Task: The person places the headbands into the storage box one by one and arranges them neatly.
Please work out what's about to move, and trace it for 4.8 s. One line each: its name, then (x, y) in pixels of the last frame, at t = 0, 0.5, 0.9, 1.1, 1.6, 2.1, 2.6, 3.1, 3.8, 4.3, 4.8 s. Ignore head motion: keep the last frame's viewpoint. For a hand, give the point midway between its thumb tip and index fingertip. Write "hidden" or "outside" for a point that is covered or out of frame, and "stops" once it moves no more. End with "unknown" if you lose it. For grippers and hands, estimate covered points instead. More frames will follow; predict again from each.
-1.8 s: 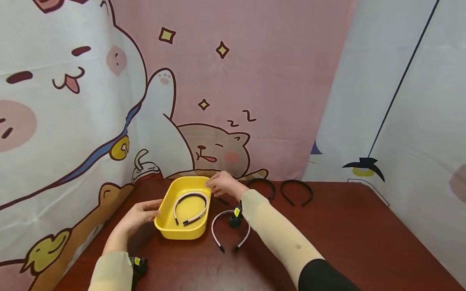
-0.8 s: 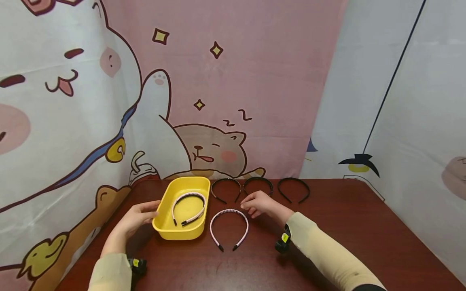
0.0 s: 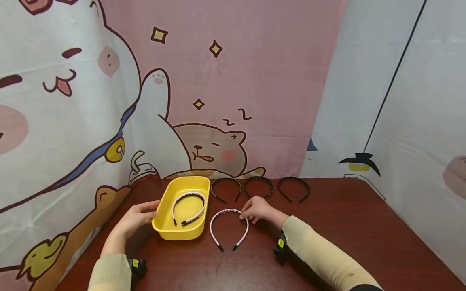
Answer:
pink headband: (229, 210) (234, 208) (236, 208) (238, 209) (239, 209) (238, 201) (241, 194) (238, 193) (241, 191) (240, 186) (240, 183)
right hand: (246, 217) (248, 216) (248, 214) (250, 213) (252, 211) (253, 203) (255, 198) (251, 197) (253, 195) (253, 191) (253, 187)

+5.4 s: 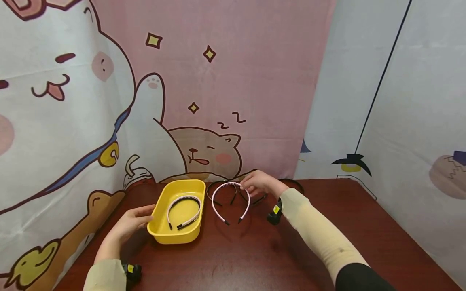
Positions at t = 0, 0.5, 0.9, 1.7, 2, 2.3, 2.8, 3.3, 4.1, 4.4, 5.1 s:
pink headband: (231, 183) (227, 182) (222, 181) (209, 182) (205, 180) (200, 179) (190, 177) (186, 178) (180, 180) (180, 182) (182, 184)
right hand: (246, 187) (242, 186) (237, 185) (224, 186) (221, 185) (216, 184) (208, 183) (205, 185) (199, 187) (198, 189) (198, 191)

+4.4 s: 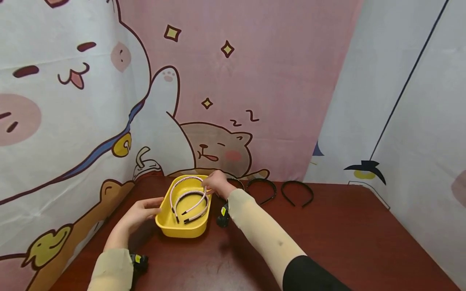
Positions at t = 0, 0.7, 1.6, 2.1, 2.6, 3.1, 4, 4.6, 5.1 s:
pink headband: (189, 177) (191, 180) (193, 189) stops
right hand: (207, 186) (207, 187) (228, 178) (262, 172) (292, 174) (310, 180) (317, 186) (315, 188) (315, 190)

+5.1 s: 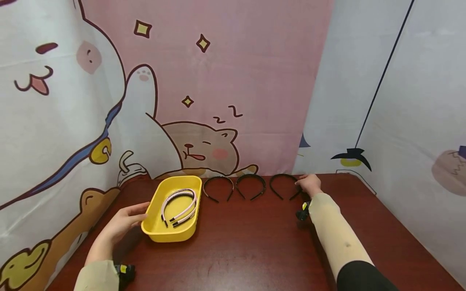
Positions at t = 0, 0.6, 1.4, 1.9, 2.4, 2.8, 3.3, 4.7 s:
black headband: (284, 175) (282, 174) (281, 174) (281, 174) (284, 173) (284, 170) (282, 169) (277, 168)
right hand: (304, 182) (303, 185) (302, 183) (302, 182) (306, 181) (304, 178) (302, 176) (296, 175)

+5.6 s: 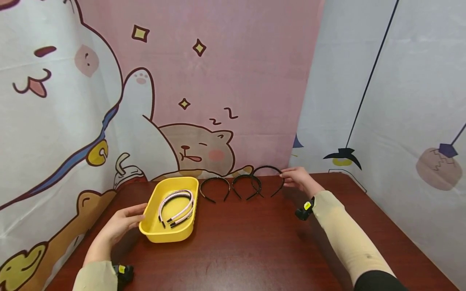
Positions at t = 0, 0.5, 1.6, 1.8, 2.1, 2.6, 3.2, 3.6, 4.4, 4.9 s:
black headband: (267, 166) (262, 167) (253, 169) (251, 169) (249, 170) (245, 171) (240, 171) (238, 171) (230, 170) (225, 170)
right hand: (286, 174) (281, 175) (272, 177) (270, 178) (268, 177) (264, 178) (259, 178) (257, 178) (249, 178) (244, 178)

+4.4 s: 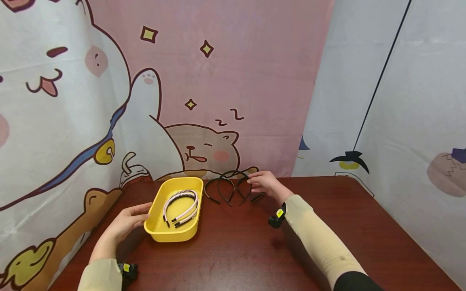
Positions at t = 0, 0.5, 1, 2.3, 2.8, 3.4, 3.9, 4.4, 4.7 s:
black headband: (234, 171) (230, 171) (225, 172) (201, 175) (192, 175) (185, 176) (181, 179) (181, 181) (183, 183)
right hand: (254, 179) (249, 180) (244, 180) (220, 183) (212, 183) (204, 184) (198, 187) stops

